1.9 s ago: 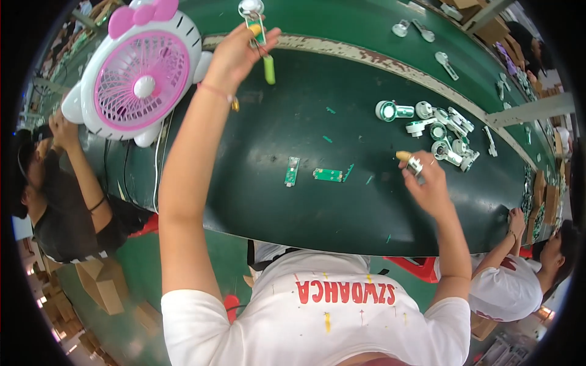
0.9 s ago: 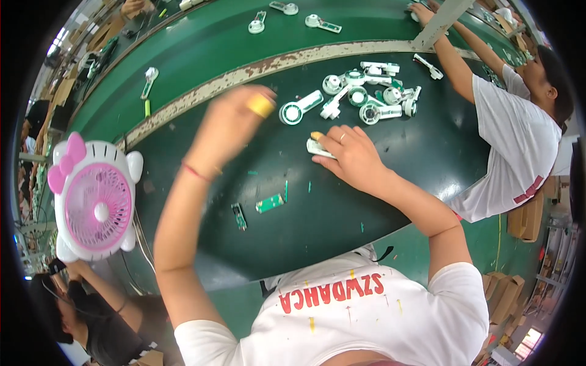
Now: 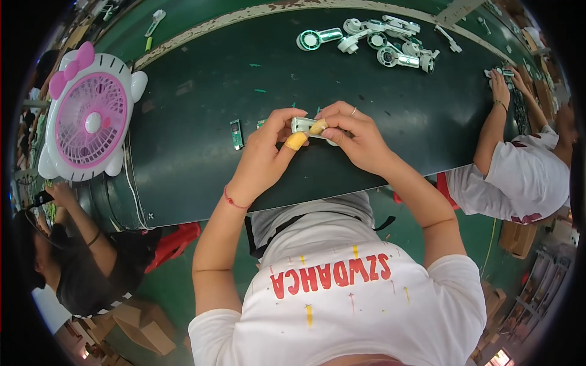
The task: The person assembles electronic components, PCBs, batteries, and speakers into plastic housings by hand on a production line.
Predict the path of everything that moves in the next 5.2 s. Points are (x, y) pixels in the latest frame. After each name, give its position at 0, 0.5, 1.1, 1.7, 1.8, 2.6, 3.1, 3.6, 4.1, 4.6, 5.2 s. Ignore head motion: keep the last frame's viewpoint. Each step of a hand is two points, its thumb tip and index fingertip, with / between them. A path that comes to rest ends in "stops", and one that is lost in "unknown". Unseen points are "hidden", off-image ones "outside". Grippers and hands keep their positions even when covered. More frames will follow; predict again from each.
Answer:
white plastic fan housing: (309, 127) (317, 152) (315, 170) (314, 175) (315, 174) (331, 158) stops
white plastic fan housing: hidden hidden (439, 39) (441, 31) (441, 31) (431, 32) (443, 37) (438, 35) (438, 33) (458, 45) (447, 35)
small green circuit board: hidden hidden hidden hidden hidden hidden (434, 70) (393, 57) (384, 62) (339, 64) (293, 70)
left hand: (298, 138)/(302, 114) (383, 72)/(399, 57) (421, 43)/(430, 32) (419, 42)/(429, 37) (419, 68)/(433, 58) (381, 82)/(397, 60) (421, 71)/(409, 59) (381, 54)/(389, 61) (395, 77)/(384, 60) (370, 89)/(370, 85) (285, 79)/(293, 64)
right hand: (323, 134)/(320, 126) (325, 151)/(325, 145) (320, 173)/(320, 169) (319, 174)/(319, 170) (320, 173)/(318, 170) (436, 38)/(433, 28) (438, 40)/(426, 40) (428, 44)/(413, 33) (411, 47)/(405, 35) (395, 68)/(397, 45) (433, 34)/(444, 29)

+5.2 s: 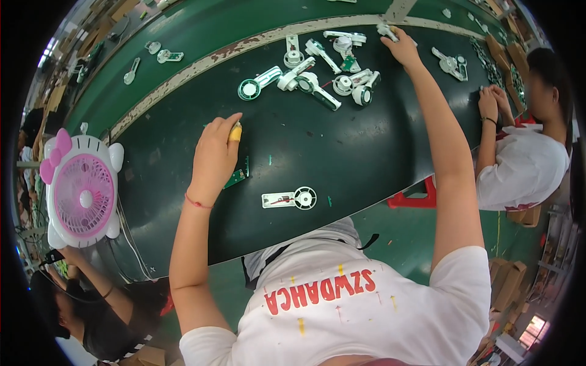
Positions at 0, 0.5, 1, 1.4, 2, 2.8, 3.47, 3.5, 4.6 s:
white plastic fan housing: (390, 33) (377, 38) (377, 38) (377, 38) (377, 38) (377, 38) (377, 38) (377, 38) hidden
small green circuit board: (237, 125) (227, 140) (217, 144) stops
white plastic fan housing: (345, 48) (346, 43) (256, 108) (238, 136) (241, 154) (295, 161) (320, 118) (333, 94) (335, 9)
small green circuit board: (350, 64) (352, 80) (353, 98) (307, 132) (301, 108) (298, 117) (190, 86) (205, 89) (248, 156)
left hand: (234, 134)/(238, 117) (224, 155)/(219, 128) (294, 113)/(277, 71) (277, 100)/(263, 65) (274, 103)/(312, 110) (282, 134)/(308, 103) (191, 99)/(201, 70) (201, 105)/(212, 77) (233, 165)/(246, 145)
right hand: (380, 34)/(391, 24) (347, 45)/(351, 42) (327, 73)/(307, 77) (303, 121)/(295, 101) (302, 119)/(289, 110) (305, 130)/(301, 141) (340, 93)/(330, 102) (349, 74)/(340, 80) (355, 6)/outside

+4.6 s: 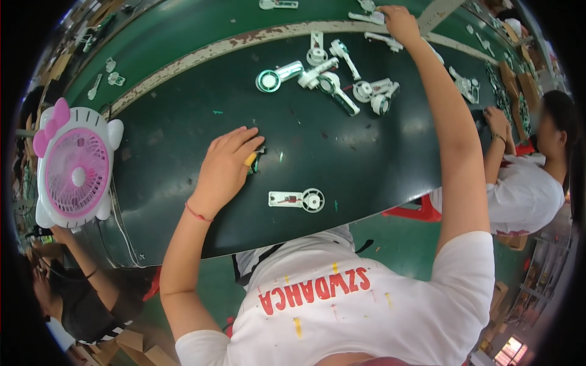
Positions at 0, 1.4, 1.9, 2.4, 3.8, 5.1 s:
white plastic fan housing: (298, 199) (298, 199) (283, 190) (283, 186) (276, 213) (274, 222)
small green circuit board: (230, 135) (230, 135) (230, 135) (230, 135) (258, 180) (256, 190)
small green circuit board: (259, 151) (230, 147) (216, 152) (203, 156) (197, 160) (197, 160)
left hand: (242, 158)/(259, 139) (218, 155)/(229, 140) (225, 168)/(238, 145) (198, 151)/(204, 133) (246, 189)/(251, 166) (246, 194)/(252, 176)
right hand: (385, 17)/(380, 8) (359, 109)/(358, 86) (290, 200)/(289, 193) (293, 192)/(289, 186) (266, 183)/(263, 189) (263, 191)/(263, 198)

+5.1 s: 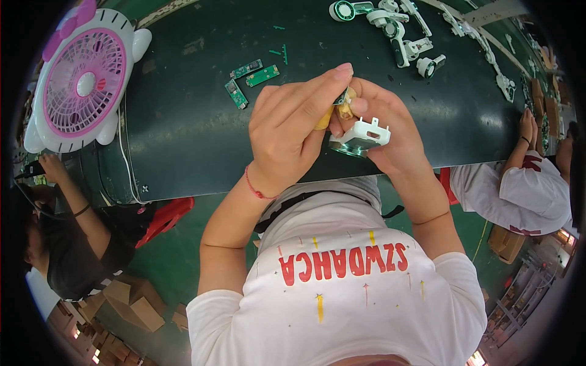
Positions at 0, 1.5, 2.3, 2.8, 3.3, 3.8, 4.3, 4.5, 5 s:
white plastic fan housing: (361, 137) (325, 127) (321, 89) (323, 87) (323, 87) (312, 69) outside outside hidden
small green circuit board: (342, 97) (326, 87) (333, 110) (332, 108) (332, 110) (324, 86) outside outside hidden
white fan housing with green ring: (351, 9) (351, 9) (351, 9) (351, 9) (351, 9) (351, 9) (351, 9) (351, 9) (338, 11)
left hand: (319, 105)/(348, 76) (314, 97)/(333, 91) (316, 94)/(294, 39) (313, 89)/(295, 31) (314, 87)/(297, 29) (307, 71)/(284, 25) (288, 72)/(244, 31) (294, 77)/(267, 36) (309, 81)/(306, 43)
right hand: (353, 99)/(343, 111) (358, 105)/(346, 95) (336, 106)/(332, 84) (332, 100)/(334, 80) (335, 101)/(338, 84) (324, 87)/(338, 74) outside outside (345, 21)/(325, 3)

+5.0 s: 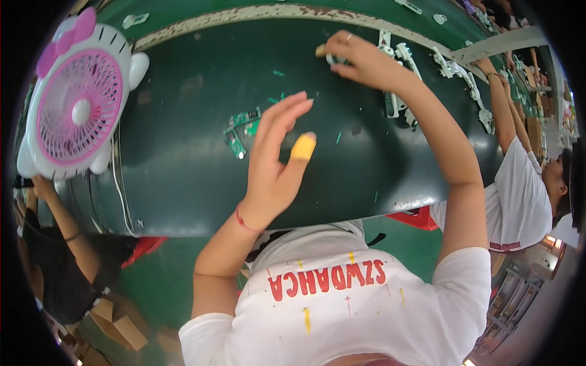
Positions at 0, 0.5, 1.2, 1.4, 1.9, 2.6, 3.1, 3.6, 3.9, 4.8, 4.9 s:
small green circuit board: (253, 128) (253, 128) (266, 125) (297, 128) (321, 171) (326, 188) (333, 202) hidden hidden (327, 179) (324, 189)
white fan housing with green ring: (334, 59) (339, 168) (325, 170) (337, 186) (334, 209) (345, 221) (346, 232) (358, 252) (356, 245) (331, 197) (331, 199)
left hand: (305, 141)/(305, 104) (314, 157)/(315, 148) (250, 126)/(266, 108) (282, 139)/(289, 122) (310, 161)/(335, 145) (314, 170)/(336, 143) (330, 184)/(345, 151) (344, 207)/(363, 169) (345, 209)/(364, 170) (314, 152)/(340, 150) (317, 156)/(342, 149)
right hand: (339, 67)/(321, 48) (368, 118)/(344, 123) (329, 159)/(321, 155) (336, 159)/(330, 160) (338, 177)/(338, 176) (335, 183)/(333, 194) (338, 193)/(339, 201) (354, 215)/(358, 216) (348, 208)/(353, 212) (338, 192)/(341, 189) (339, 194)/(342, 190)

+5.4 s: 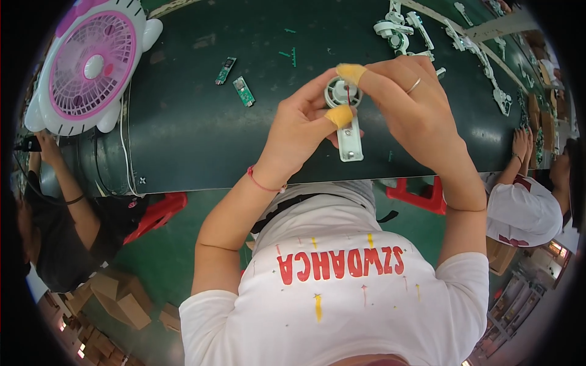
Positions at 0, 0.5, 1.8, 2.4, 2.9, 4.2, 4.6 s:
small green circuit board: (225, 70) (225, 70) (225, 70) (225, 70) (225, 70) (315, 84) (326, 95)
small green circuit board: (339, 123) (343, 116) (334, 41) hidden hidden hidden hidden
white fan housing with green ring: (345, 119) (330, 92) (326, 27) outside hidden hidden hidden
white plastic fan housing: (392, 28) (392, 28) (392, 28) (392, 28) (328, 61) (337, 132) (331, 135)
left hand: (346, 111)/(338, 68) (328, 97)/(312, 43) (309, 68)/(258, 30) (317, 95)/(314, 60) (309, 99)/(319, 72) (302, 102)/(317, 70) (304, 109)/(331, 75)
right hand: (377, 97)/(361, 76) (347, 111)/(342, 88) (332, 38)/(331, 52) outside (346, 77)/(345, 72) (332, 97)/(327, 103) (333, 101)/(336, 103)

